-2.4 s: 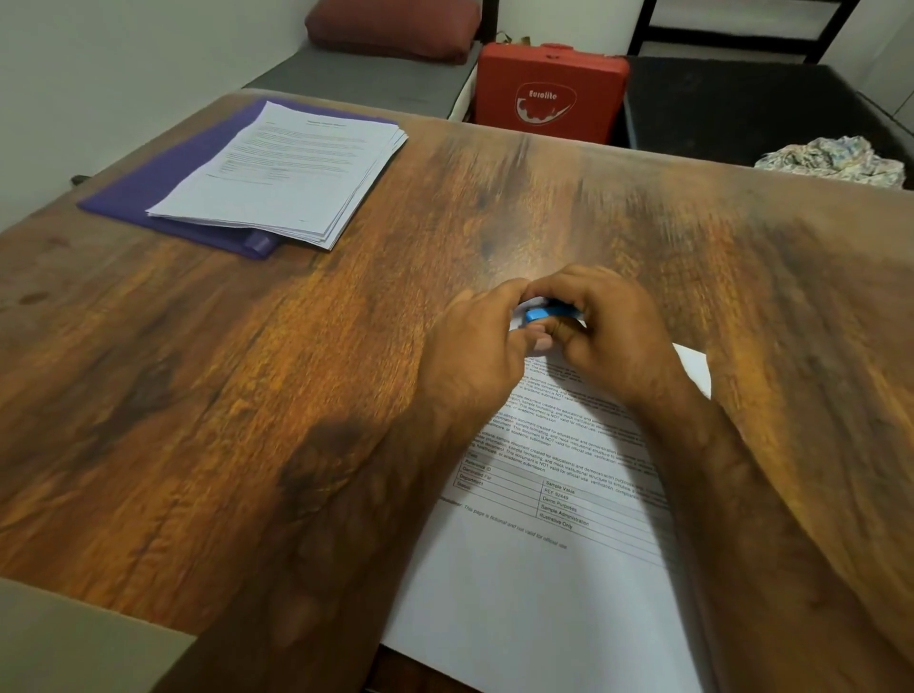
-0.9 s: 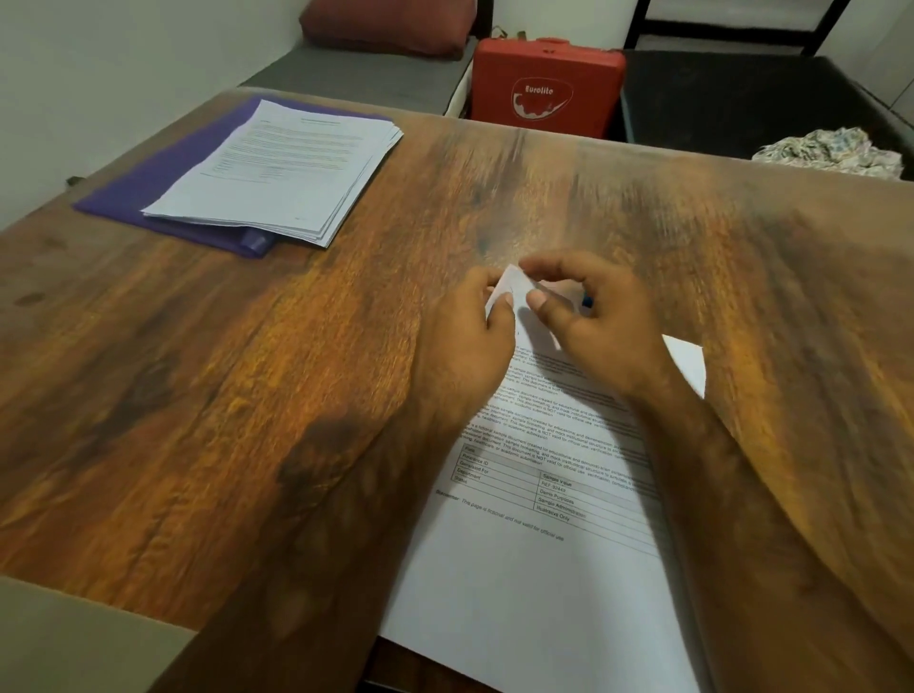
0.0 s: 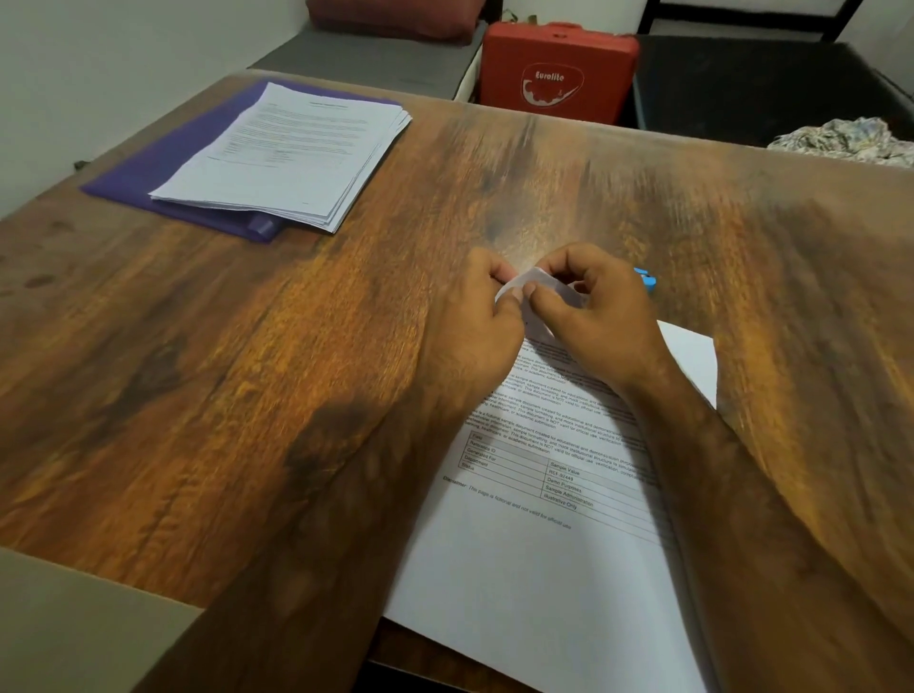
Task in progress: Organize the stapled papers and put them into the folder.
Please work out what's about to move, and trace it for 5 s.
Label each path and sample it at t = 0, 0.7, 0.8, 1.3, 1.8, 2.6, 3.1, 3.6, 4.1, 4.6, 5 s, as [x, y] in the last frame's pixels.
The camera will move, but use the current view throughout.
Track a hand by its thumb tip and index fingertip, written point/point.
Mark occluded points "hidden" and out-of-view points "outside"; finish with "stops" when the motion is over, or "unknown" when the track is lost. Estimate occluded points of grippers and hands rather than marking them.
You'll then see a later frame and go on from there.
stapled financial statement: [554, 486] [553, 485] [553, 486] [549, 463] [375, 448] [377, 447] [377, 447] [377, 447] [377, 447] [377, 447] [523, 603]
stapled health report: [286, 153] [286, 153] [286, 153] [286, 153] [286, 153] [262, 147] [266, 152] [365, 138] [357, 387] [385, 420] [504, 424]
left hand: [518, 281]/[517, 278] [522, 276]/[520, 281] [522, 277]/[520, 282] [492, 256]/[497, 255] [285, 260]/[287, 264] [280, 248]/[269, 257] [291, 264]/[271, 257] [272, 264]/[273, 263] [203, 261]/[223, 268] [299, 356]/[258, 318] [424, 366]/[363, 326]
right hand: [534, 288]/[533, 281] [528, 283]/[528, 285] [529, 283]/[529, 286] [538, 257]/[554, 207] [376, 340]/[371, 286] [292, 184]/[324, 187] [298, 211]/[317, 192] [416, 252]/[425, 216] [465, 503]/[468, 456] [440, 436]/[509, 384] [553, 439]/[585, 392]

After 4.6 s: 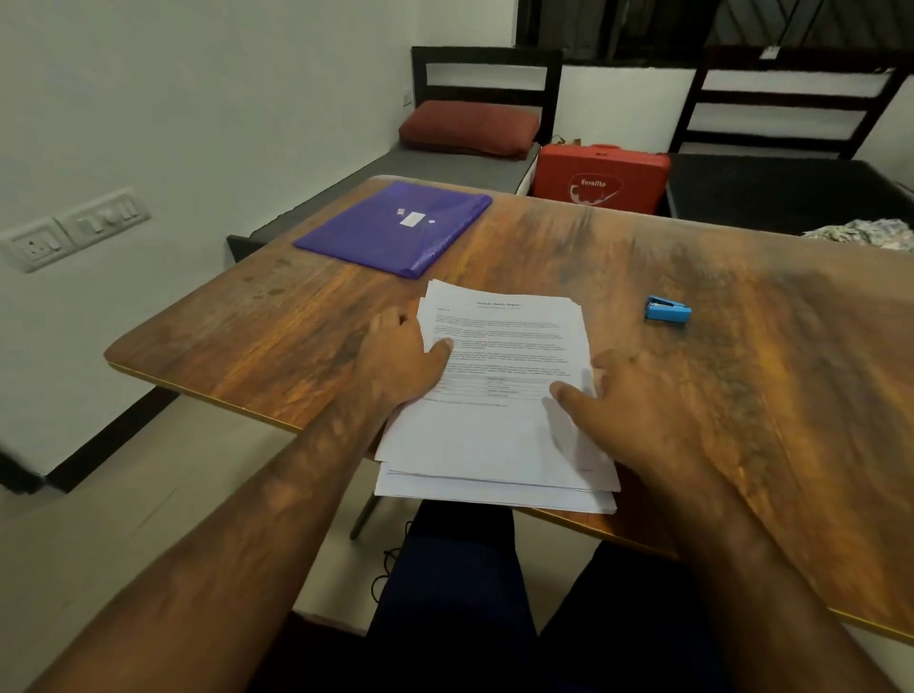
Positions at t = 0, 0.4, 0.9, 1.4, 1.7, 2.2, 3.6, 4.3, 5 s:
stapled financial statement: [494, 494] [600, 511] [616, 514] stops
stapled health report: [500, 383] [582, 395] [612, 401] [611, 400] [591, 398] [613, 397] [466, 388] [402, 386] [471, 322]
stapled education transcript: hidden hidden hidden hidden hidden hidden [621, 375] [621, 375] [610, 390]
left hand: [446, 337]/[415, 318] [529, 348]/[484, 325] [577, 316]/[538, 302] [581, 328]/[543, 292] [557, 329]/[543, 286] [562, 310]/[549, 283] [434, 313]/[431, 295] [409, 308]/[387, 289] [580, 321]/[555, 293]
right hand: [550, 374]/[589, 356] [620, 392]/[640, 369] [645, 341]/[634, 338] [639, 345]/[632, 340] [630, 350]/[625, 341] [650, 331]/[647, 321] [626, 331]/[624, 342] [461, 352]/[460, 339] [617, 344]/[612, 344]

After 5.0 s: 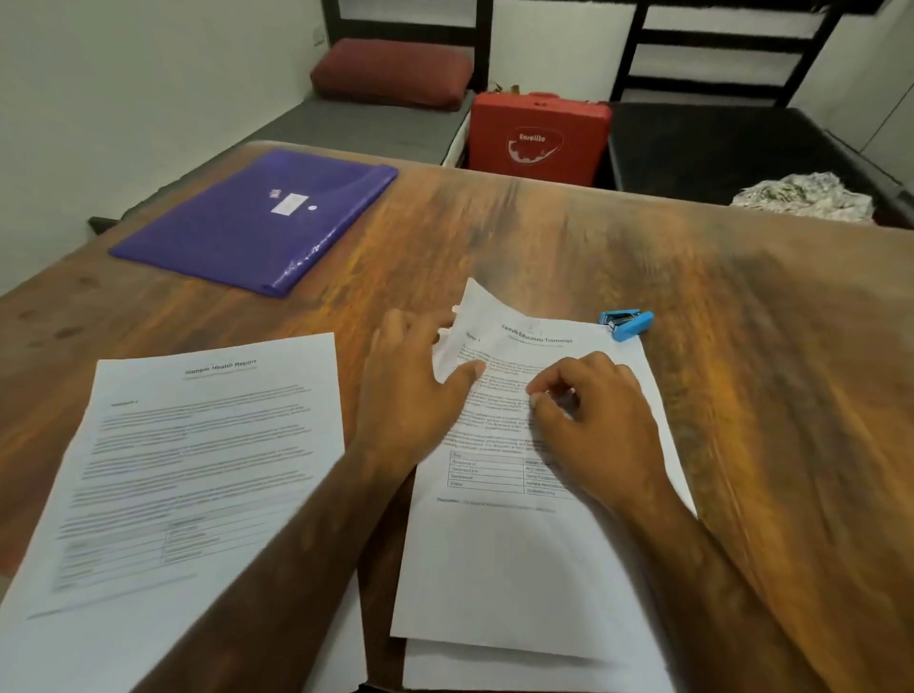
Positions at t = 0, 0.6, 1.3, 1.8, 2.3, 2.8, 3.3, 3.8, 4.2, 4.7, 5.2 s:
stapled education transcript: [521, 479] [513, 425] [697, 489] [912, 586] [885, 550] stops
signed stapled financial statement: hidden hidden [561, 462] [561, 462] [561, 462] [547, 464] [559, 463] [550, 456] [548, 455] [513, 441] [384, 545]
left hand: [490, 358]/[458, 318] [424, 320]/[411, 312] [575, 345]/[595, 346] [793, 420]/[763, 406] [507, 336]/[466, 320] [506, 339]/[480, 310] [492, 337]/[490, 318] [473, 333]/[475, 311] [471, 332]/[470, 307] [422, 300]/[416, 279] [347, 361]/[337, 327]
right hand: [537, 387]/[532, 387] [614, 347]/[644, 318] [746, 389]/[734, 361] outside [618, 370]/[621, 356] [591, 366]/[599, 363] [612, 372]/[615, 356] [633, 361]/[672, 330] [640, 350]/[668, 323] [587, 342]/[583, 326] [496, 388]/[495, 369]

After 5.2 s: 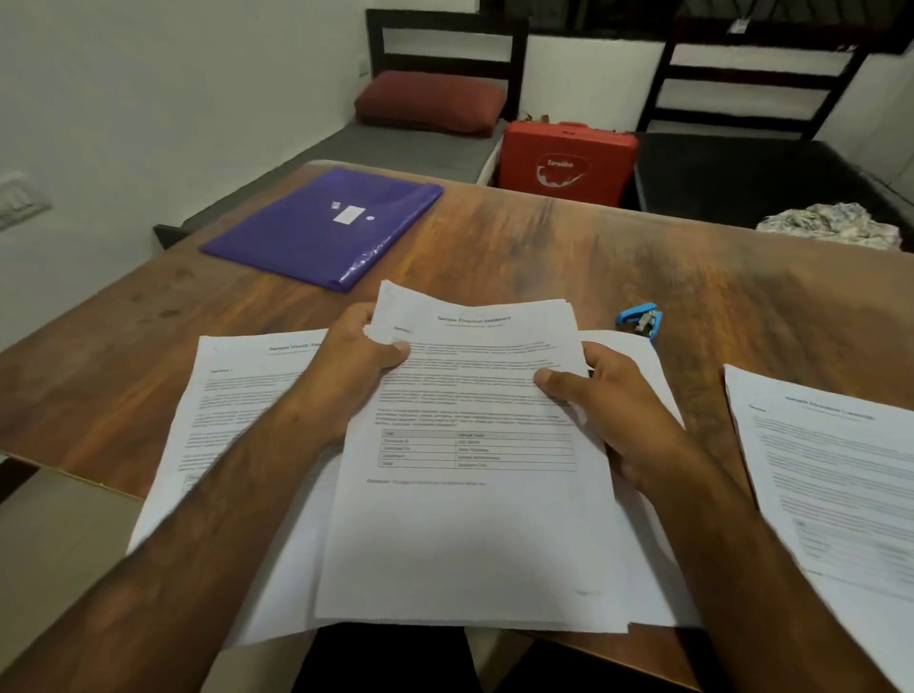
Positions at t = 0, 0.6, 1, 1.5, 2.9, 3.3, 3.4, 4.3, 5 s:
stapled health report: [236, 457] [236, 457] [236, 457] [236, 457] [281, 419] [483, 405] [550, 431] [568, 524] [809, 617]
signed stapled financial statement: [474, 450] [817, 503] [845, 543] [880, 522] [880, 522] [880, 522] [880, 522] [880, 522] [885, 506]
left hand: [411, 341]/[403, 313] [709, 373]/[733, 347] [758, 410]/[734, 380] [624, 371]/[606, 356] [180, 349]/[180, 332] [399, 326]/[410, 310] [473, 348]/[486, 334] [540, 427]/[549, 409] [735, 471]/[741, 449]
right hand: [539, 369]/[538, 352] [881, 425]/[883, 419] outside [648, 391]/[650, 382] [348, 383]/[387, 351] [568, 349]/[598, 314] [644, 387]/[668, 353] outside/[807, 561] outside

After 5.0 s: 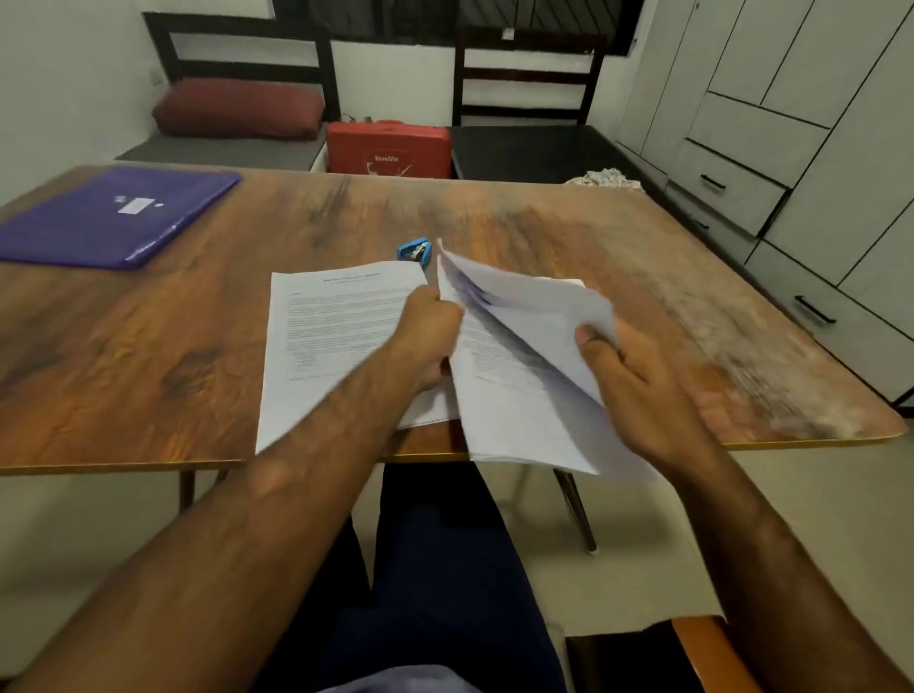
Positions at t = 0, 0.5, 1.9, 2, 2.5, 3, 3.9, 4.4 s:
stapled financial statement: [343, 343] [343, 343] [343, 343] [343, 343] [340, 357] [344, 353] [383, 377] [396, 376]
stapled health report: [514, 400] [575, 443] hidden hidden hidden hidden hidden hidden
signed stapled financial statement: [550, 321] [575, 335] [556, 342] [556, 342] [556, 342] [556, 342] [564, 345] [569, 303]
left hand: [455, 320]/[463, 308] [494, 311]/[503, 307] [306, 308]/[274, 283] [301, 308]/[277, 287] [268, 288]/[254, 280] [290, 296]/[257, 270] [326, 312]/[323, 298] [327, 314]/[329, 300]
right hand: [581, 330]/[557, 333] [507, 329]/[497, 308] [365, 320]/[398, 291] [364, 322]/[397, 292] [365, 331]/[398, 303] [378, 323]/[401, 291] [539, 461]/[516, 378] [576, 319]/[580, 303]

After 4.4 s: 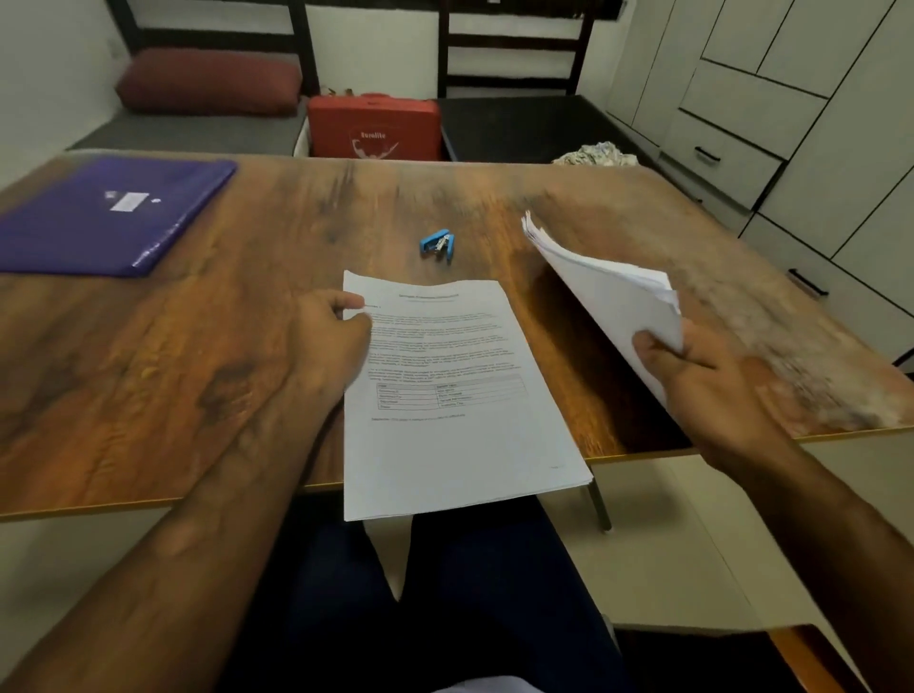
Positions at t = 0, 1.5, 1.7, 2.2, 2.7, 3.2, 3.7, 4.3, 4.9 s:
signed stapled financial statement: [614, 300] [400, 211] [407, 209] [398, 216] [371, 327] [363, 348] [367, 359] [464, 350] [469, 351]
left hand: [362, 320]/[361, 304] [319, 199]/[308, 174] [319, 190]/[304, 155] [312, 249]/[315, 236] [291, 337]/[308, 338] [263, 309]/[235, 333] [321, 312]/[273, 282] [427, 311]/[380, 278] [422, 263]/[403, 247]
right hand: [641, 324]/[639, 305] [456, 211]/[461, 183] [459, 198]/[459, 171] [436, 243]/[434, 223] [407, 329]/[394, 310] [429, 284]/[468, 304] [354, 319]/[368, 286] [457, 323]/[464, 291] [423, 243]/[474, 238]

